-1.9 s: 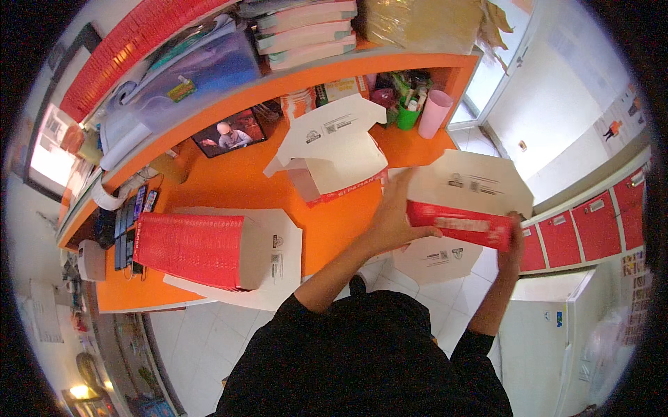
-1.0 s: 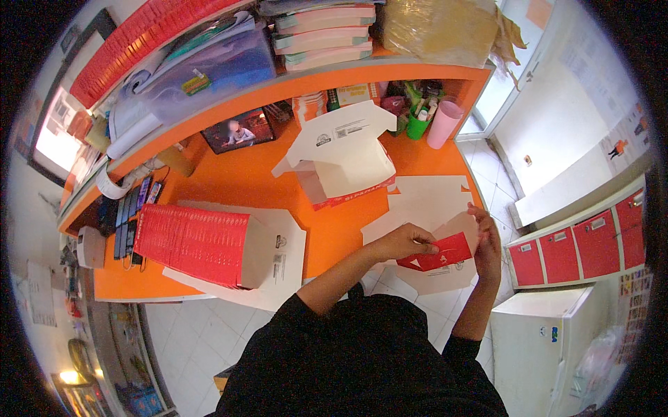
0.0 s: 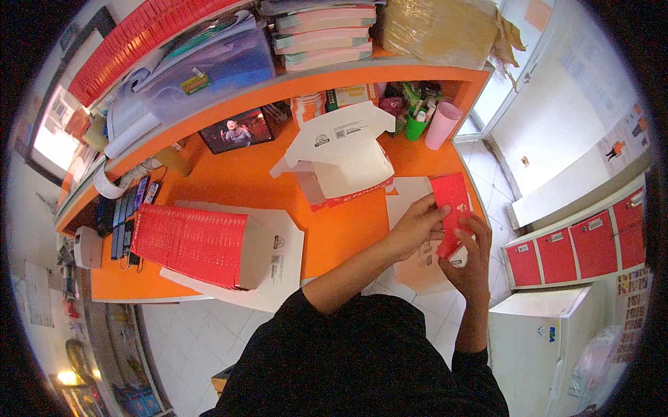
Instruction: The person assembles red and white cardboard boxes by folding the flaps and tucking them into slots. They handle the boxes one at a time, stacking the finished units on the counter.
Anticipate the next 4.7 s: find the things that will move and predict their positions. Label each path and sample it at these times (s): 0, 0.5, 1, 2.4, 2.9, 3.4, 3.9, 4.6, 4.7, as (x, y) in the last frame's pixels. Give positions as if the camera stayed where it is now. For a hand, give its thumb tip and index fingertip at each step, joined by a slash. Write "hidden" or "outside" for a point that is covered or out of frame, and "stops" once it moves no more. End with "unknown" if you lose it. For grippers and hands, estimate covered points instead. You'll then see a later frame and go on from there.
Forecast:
red and white cardboard box: (436, 227) (445, 208) (439, 212) (277, 260) (278, 266) stops
left hand: (445, 200)/(453, 198) (466, 214)/(473, 213) (473, 233)/(474, 228) (233, 285)/(218, 277) (235, 233)/(229, 216) unknown
right hand: (441, 257)/(456, 229) (468, 238)/(495, 219) (466, 245)/(481, 237) (286, 229)/(268, 211) (289, 236)/(267, 222) (284, 232)/(263, 226) (285, 242)/(276, 232) (278, 237)/(271, 228) (276, 238)/(269, 231)

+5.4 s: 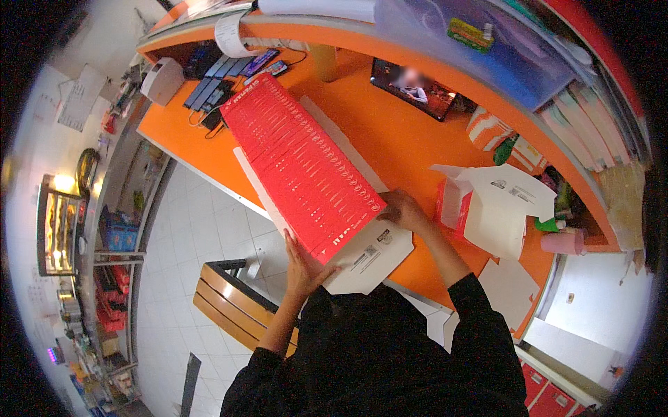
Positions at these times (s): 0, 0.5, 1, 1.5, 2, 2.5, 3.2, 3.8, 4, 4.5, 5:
red and white cardboard box: (497, 214) (497, 214) (497, 214) (497, 214) (497, 214) (502, 224) (381, 251) (375, 246) (365, 249) stops
left hand: (337, 267)/(292, 232) (333, 263)/(292, 232) (324, 262)/(313, 238) (326, 256)/(310, 245) (319, 257)/(314, 254) (331, 267)/(320, 262) (353, 285)/(330, 269) (342, 274)/(328, 271) (336, 270)/(320, 267) (327, 240)/(312, 212) (325, 240)/(312, 213)
right hand: (380, 216)/(375, 201) (383, 214)/(377, 193) (388, 210)/(375, 192) (386, 205)/(373, 190) (411, 220)/(408, 197) (473, 266)/(473, 263) (409, 242)/(413, 223) (406, 226)/(406, 202) (398, 226)/(396, 202) (402, 229)/(390, 201) (396, 230)/(385, 199)

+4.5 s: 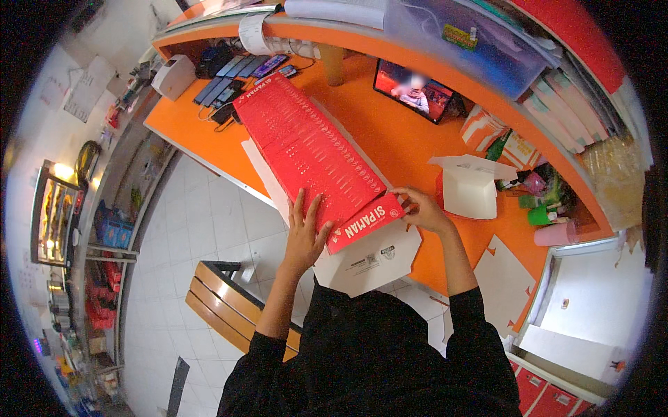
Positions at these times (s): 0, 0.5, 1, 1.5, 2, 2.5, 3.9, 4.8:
red and white cardboard box: (469, 190) (469, 190) (469, 190) (469, 190) (469, 190) (469, 190) (472, 186) (368, 234)
right hand: (403, 219)/(392, 192) (396, 220)/(386, 189) (387, 215)/(386, 203) (388, 221)/(386, 207) (383, 211)/(381, 193) (385, 206)/(380, 190) (464, 226)/(463, 217) (397, 212)/(397, 190)

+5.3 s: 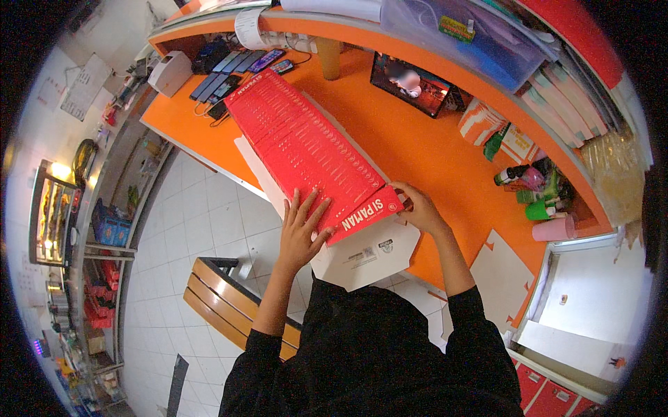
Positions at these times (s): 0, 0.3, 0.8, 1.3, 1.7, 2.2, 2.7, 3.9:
stack of nested red and white boxes: (303, 146) (303, 146) (303, 146) (303, 146) (308, 151) (307, 150) (311, 145) (365, 166)
left hand: (334, 230)/(327, 201) (336, 228)/(330, 199) (337, 233)/(329, 201) (336, 255)/(317, 218) (329, 251)/(315, 220) (326, 251)/(314, 223) (334, 249)/(319, 221) (380, 247)/(366, 213)
right hand: (400, 216)/(391, 186) (400, 215)/(388, 186) (388, 208)/(382, 189) (384, 214)/(383, 199) (384, 212)/(381, 190) (379, 206)/(379, 187) (390, 196)/(377, 176) (455, 202)/(458, 182)

